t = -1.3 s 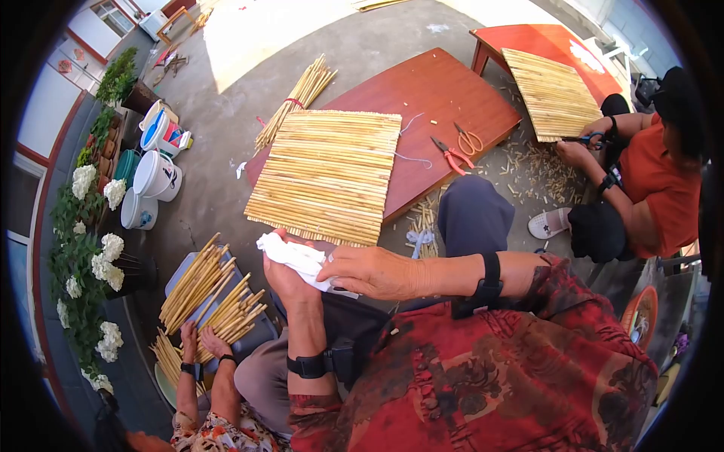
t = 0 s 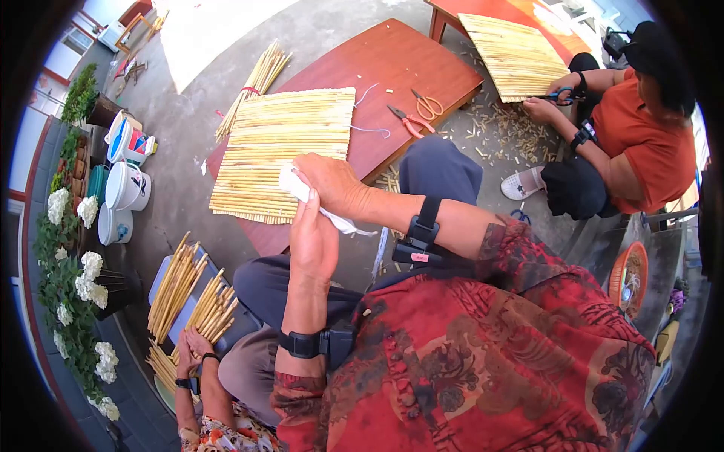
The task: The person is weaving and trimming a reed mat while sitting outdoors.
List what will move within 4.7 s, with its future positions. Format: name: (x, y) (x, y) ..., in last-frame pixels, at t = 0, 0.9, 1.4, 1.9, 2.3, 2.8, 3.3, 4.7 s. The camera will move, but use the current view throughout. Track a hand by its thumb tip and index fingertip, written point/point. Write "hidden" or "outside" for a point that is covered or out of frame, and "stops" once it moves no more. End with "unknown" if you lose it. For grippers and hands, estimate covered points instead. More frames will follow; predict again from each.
white cloth: (296, 184) (274, 193) (296, 166) (292, 197) (286, 195) (376, 137) (372, 184) (365, 186)
left hand: (307, 190)/(314, 169) (284, 187)/(291, 174) (290, 178)/(295, 164) (301, 200)/(307, 188) (286, 195)/(294, 185) (249, 205)/(254, 203) (244, 211)/(252, 210) (212, 229)/(229, 240)
right hand: (300, 172)/(300, 168) (284, 229)/(276, 218) (301, 158)/(288, 151) (308, 207)/(295, 196) (309, 215)/(294, 200) (371, 116)/(382, 121) (376, 186)/(372, 183) (342, 163)/(335, 164)

